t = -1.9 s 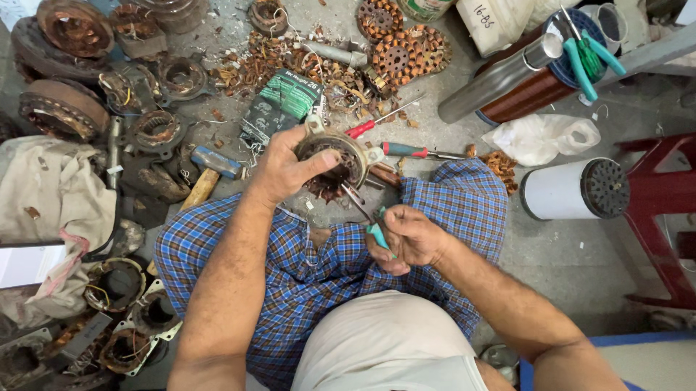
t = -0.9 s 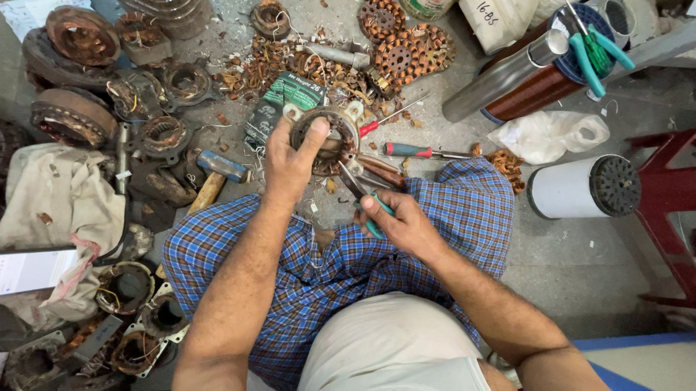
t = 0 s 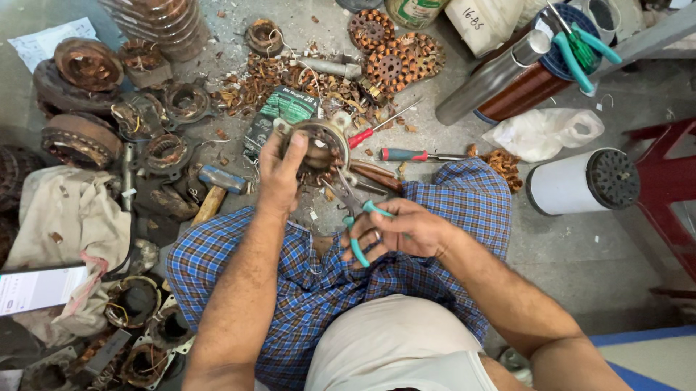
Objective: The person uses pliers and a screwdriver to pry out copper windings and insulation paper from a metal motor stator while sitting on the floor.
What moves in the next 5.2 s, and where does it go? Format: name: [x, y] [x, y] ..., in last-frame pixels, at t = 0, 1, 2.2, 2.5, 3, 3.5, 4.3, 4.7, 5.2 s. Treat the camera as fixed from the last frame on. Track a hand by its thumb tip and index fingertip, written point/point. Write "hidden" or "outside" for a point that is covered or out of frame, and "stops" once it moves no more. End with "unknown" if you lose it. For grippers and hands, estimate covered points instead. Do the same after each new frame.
round metal motor stator with mounting lugs: [316, 150] [326, 164] [323, 159] [322, 161] [322, 156] [323, 159] [333, 160] [328, 163] [324, 160]
teal-handled needle-nose pliers: [359, 210] [354, 216] [364, 208] [361, 217] [353, 213] [353, 215] [359, 215] [352, 217] [386, 210]
left hand: [301, 138]/[309, 128] [297, 129]/[320, 138] [286, 135]/[303, 152] [284, 130]/[317, 140] [304, 136]/[317, 133] [313, 138]/[324, 139] [315, 138]/[335, 141] [315, 140]/[319, 144] [313, 137]/[314, 136]
right hand: [377, 213]/[354, 232] [361, 227]/[352, 243] [366, 214]/[369, 239] [378, 222]/[376, 247] [370, 214]/[345, 236] [356, 232]/[352, 245] [362, 235]/[358, 245] [349, 232]/[359, 233] [386, 229]/[375, 228]

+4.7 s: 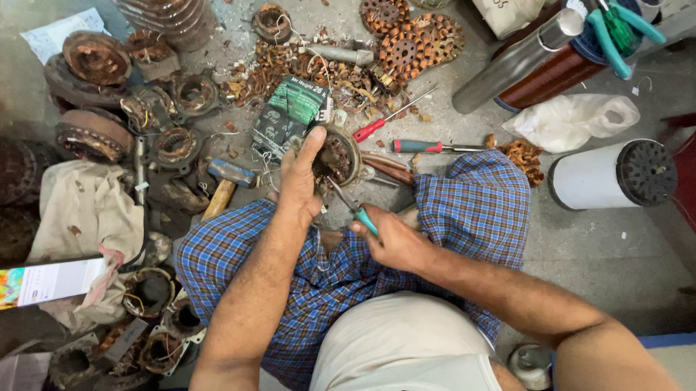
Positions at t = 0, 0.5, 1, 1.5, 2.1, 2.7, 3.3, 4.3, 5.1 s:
round metal motor stator with mounting lugs: [333, 156] [328, 154] [336, 162] [340, 172] [337, 167] [343, 167] [346, 175] [341, 172] [326, 154]
teal-handled needle-nose pliers: [358, 213] [392, 208] [400, 192] [390, 198] [396, 239] [376, 229] [378, 228] [364, 224] [391, 201]
left hand: [318, 133]/[324, 136] [315, 131]/[318, 128] [322, 134]/[319, 143] [341, 148]/[333, 151] [328, 137]/[319, 139] [333, 140]/[329, 138] [352, 153]/[343, 153] [350, 153]/[336, 151] [288, 125]/[302, 127]
right hand: [354, 228]/[365, 229] [391, 229]/[381, 225] [402, 210]/[411, 216] [390, 215]/[399, 224] [416, 251]/[401, 276] [395, 233]/[366, 252] [379, 240]/[386, 258] [360, 239]/[361, 254] [389, 222]/[382, 219]

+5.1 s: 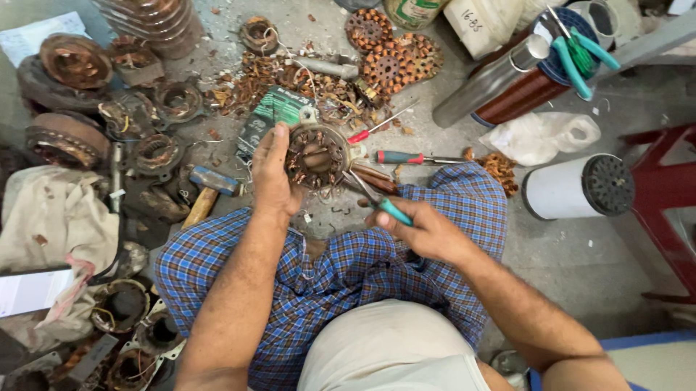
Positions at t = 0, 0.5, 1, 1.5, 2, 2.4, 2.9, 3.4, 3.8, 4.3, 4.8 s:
round metal motor stator with mounting lugs: [318, 156] [335, 175] [334, 166] [326, 157] [331, 156] [324, 160] [330, 160] [328, 159] [332, 162] [348, 174] [350, 177]
teal-handled needle-nose pliers: [380, 202] [379, 205] [366, 207] [371, 220] [348, 216] [348, 217] [357, 220] [368, 233] [395, 199] [386, 201] [389, 231]
left hand: [281, 129]/[295, 130] [320, 142]/[319, 154] [298, 138]/[331, 136] [316, 142]/[319, 133] [321, 143]/[319, 133] [323, 146]/[316, 142] [327, 148]/[322, 138] [313, 146]/[321, 137] [311, 140]/[320, 137] [345, 161]/[348, 150] [346, 165]/[351, 155]
right hand: [379, 222]/[371, 220] [376, 215]/[377, 227] [367, 212]/[367, 230] [387, 232]/[369, 251] [374, 223]/[338, 240] [346, 234]/[351, 241] [377, 225]/[344, 245] [380, 246]/[360, 254] [397, 215]/[390, 224] [387, 214]/[388, 221] [407, 243]/[400, 262]

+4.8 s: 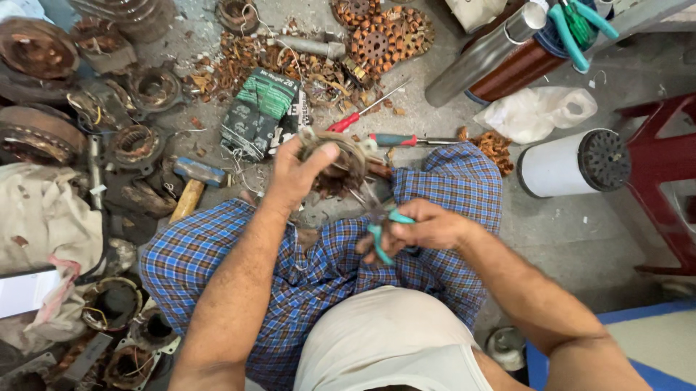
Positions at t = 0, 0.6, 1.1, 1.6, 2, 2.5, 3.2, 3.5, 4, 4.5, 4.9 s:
round metal motor stator with mounting lugs: [337, 165] [331, 165] [332, 171] [320, 133] [317, 150] [321, 157] [317, 163] [309, 153] [318, 162] [310, 157] [302, 155]
teal-handled needle-nose pliers: [380, 218] [365, 218] [361, 220] [341, 203] [379, 189] [379, 194] [356, 229] [353, 227] [349, 220] [341, 214] [368, 214]
left hand: [331, 152]/[337, 141] [324, 150]/[329, 137] [340, 155]/[334, 145] [281, 129]/[303, 120] [281, 126]/[288, 125] [285, 124]/[292, 125] [279, 128]/[318, 132] [264, 121]/[303, 123] [295, 128]/[311, 138] [272, 125]/[305, 128] [261, 123]/[274, 128]
right hand: [398, 230]/[393, 249] [390, 217]/[359, 242] [361, 237]/[371, 236] [341, 224]/[327, 226] [378, 206]/[370, 210] [375, 206]/[378, 215] [371, 228]/[375, 255] [370, 239]/[350, 255] [371, 229]/[356, 253] [337, 232]/[342, 243] [369, 236]/[355, 233]

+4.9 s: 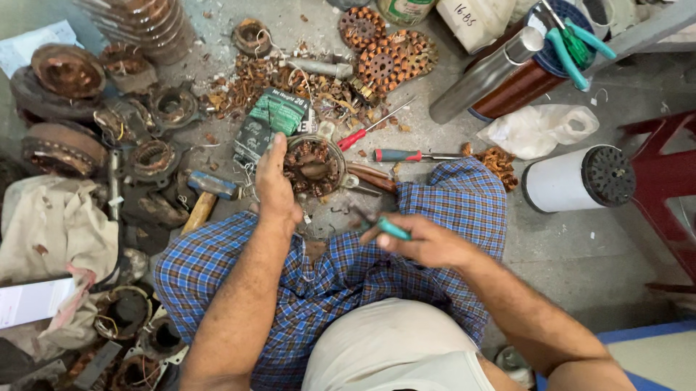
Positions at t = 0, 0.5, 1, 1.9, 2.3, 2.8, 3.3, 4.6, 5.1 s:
round metal motor stator with mounting lugs: [313, 165] [327, 176] [333, 186] [334, 182] [331, 186] [325, 184] [340, 201] [330, 195] [316, 173]
teal-handled needle-nose pliers: [377, 224] [383, 205] [366, 231] [364, 234] [366, 233] [384, 239] [390, 237] [389, 226] [389, 177]
left hand: [275, 134]/[287, 140] [302, 143]/[308, 144] [308, 154]/[317, 150] [311, 149]/[308, 147] [310, 146]/[321, 151] [303, 145]/[307, 143] [330, 162]/[339, 174] [320, 163]/[322, 173] [314, 152]/[311, 154]
right hand: [378, 245]/[364, 242] [386, 226]/[390, 230] [384, 240]/[389, 264] [389, 242]/[360, 263] [364, 254]/[374, 258] [390, 262]/[372, 270] [404, 245]/[386, 270] [377, 246]/[385, 267] [383, 193]/[384, 188]

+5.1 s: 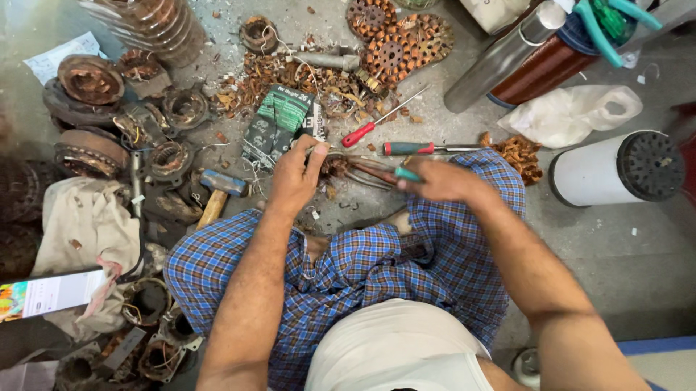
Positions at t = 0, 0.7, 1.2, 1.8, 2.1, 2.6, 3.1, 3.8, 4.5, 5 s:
round metal motor stator with mounting lugs: [326, 167] [304, 171] [288, 179] [308, 180] [313, 176] [320, 183] [319, 189] [322, 187] [321, 199] [330, 196]
teal-handled needle-nose pliers: [394, 173] [418, 113] stops
thin red-handled screwdriver: [384, 117] [380, 109] [388, 99] [381, 110] [383, 110] [378, 113] [374, 120] [371, 172] [379, 137] [379, 152]
left hand: [323, 146]/[322, 147] [311, 194]/[320, 175] [283, 153]/[274, 152] [306, 156]/[304, 155] [312, 154]/[308, 154] [321, 156]/[313, 156] [324, 164]/[313, 165] [322, 161]/[313, 162] [329, 155]/[318, 180] [340, 149]/[323, 171]
right hand: [398, 186]/[401, 180] [353, 138]/[345, 132] [381, 92]/[402, 64] [393, 86]/[414, 60] [397, 87]/[418, 61] [396, 71]/[395, 66] [404, 62]/[391, 80] [325, 260]/[351, 250] [417, 79]/[403, 96] [410, 102]/[402, 109]

